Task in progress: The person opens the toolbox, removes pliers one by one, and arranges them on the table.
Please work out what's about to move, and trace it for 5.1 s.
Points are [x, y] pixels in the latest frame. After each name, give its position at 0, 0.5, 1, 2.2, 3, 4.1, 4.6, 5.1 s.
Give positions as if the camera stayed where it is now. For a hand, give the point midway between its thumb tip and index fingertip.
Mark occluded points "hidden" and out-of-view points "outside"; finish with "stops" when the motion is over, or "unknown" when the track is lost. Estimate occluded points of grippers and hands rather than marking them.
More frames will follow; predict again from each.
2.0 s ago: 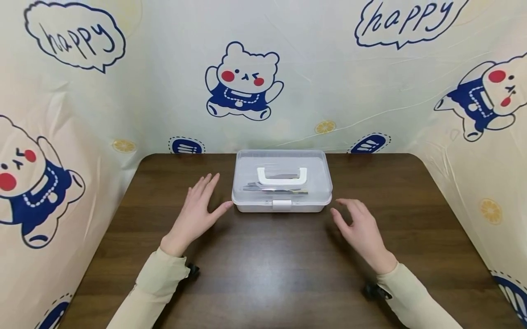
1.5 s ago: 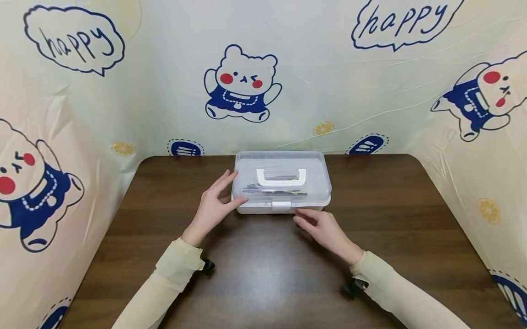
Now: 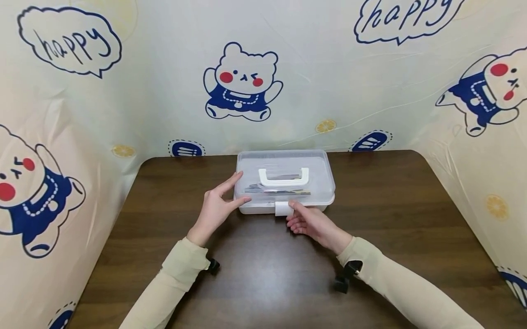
left hand: [238, 186] [238, 185] [237, 185] [230, 195] [226, 170] [230, 160] [231, 167] [232, 171]
right hand: [280, 213] [285, 224] [290, 219] [324, 194] [329, 168] [321, 155] [320, 163] [317, 167]

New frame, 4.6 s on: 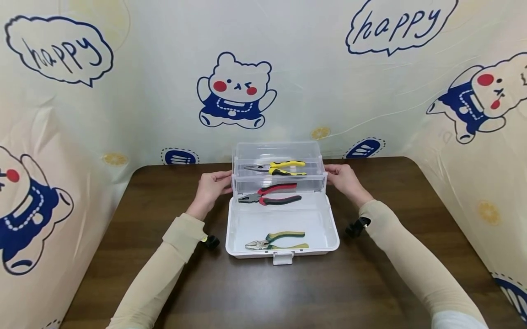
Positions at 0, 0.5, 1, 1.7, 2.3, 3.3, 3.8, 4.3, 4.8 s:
yellow and black needle-nose pliers: [273, 168] [273, 168] [273, 168] [273, 168] [273, 168] [276, 166] [279, 163] [301, 160] [342, 167]
left hand: [226, 174] [226, 179] [223, 189] [223, 217] [222, 225] stops
right hand: [314, 170] [311, 173] [313, 175] [325, 181] [302, 165] [270, 167] [272, 163] [294, 161] [334, 169]

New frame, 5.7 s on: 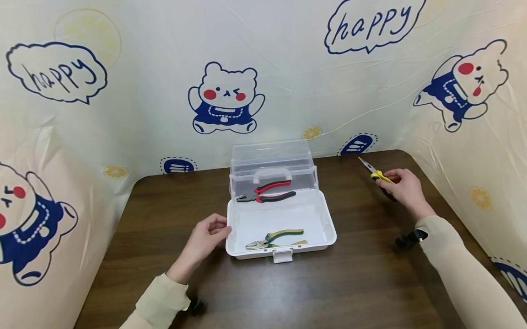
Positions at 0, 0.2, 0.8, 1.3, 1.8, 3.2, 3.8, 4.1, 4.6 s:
yellow and black needle-nose pliers: [377, 175] [387, 176] [394, 180] [394, 181] [394, 182] hidden [394, 182] stops
right hand: [375, 179] [383, 180] [390, 183] [391, 183] [391, 184] [358, 173] [334, 176] [321, 177] [298, 183]

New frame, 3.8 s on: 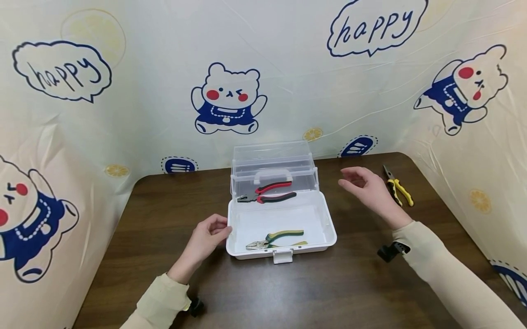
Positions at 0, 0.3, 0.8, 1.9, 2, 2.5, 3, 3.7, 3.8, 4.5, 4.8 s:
red and black pliers: [263, 195] [263, 195] [263, 195] [263, 196] [263, 196] [263, 196] [269, 194] [293, 189] [297, 188] [335, 190] [346, 190]
right hand: [335, 177] [322, 178] [299, 184] [264, 195] [264, 196] [262, 197] [267, 197] [292, 192] [297, 191] [335, 194] [346, 196]

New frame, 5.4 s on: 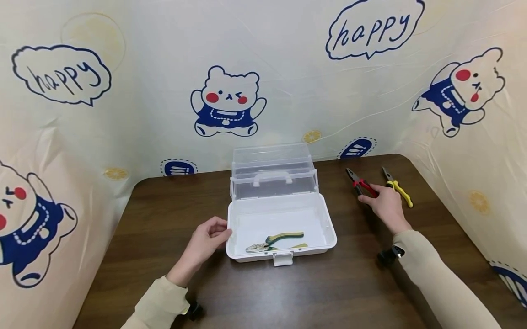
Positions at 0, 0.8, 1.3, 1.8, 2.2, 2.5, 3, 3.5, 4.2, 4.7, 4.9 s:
right hand: [357, 192] [356, 189] [359, 191] [362, 192] [360, 189] [351, 190] [326, 206] [297, 227] [278, 238] [276, 243] [275, 242]

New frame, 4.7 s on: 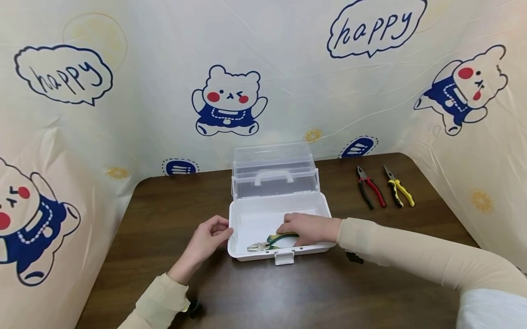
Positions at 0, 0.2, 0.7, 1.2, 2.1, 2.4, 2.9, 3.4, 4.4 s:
green and yellow pliers: [273, 243] [273, 242] [275, 240] [276, 239] [294, 221] [315, 209] [344, 192] [344, 182] [339, 182]
right hand: [278, 242] [276, 241] [276, 239] [280, 237] [300, 224] [320, 215] [348, 201] [344, 193] [337, 191]

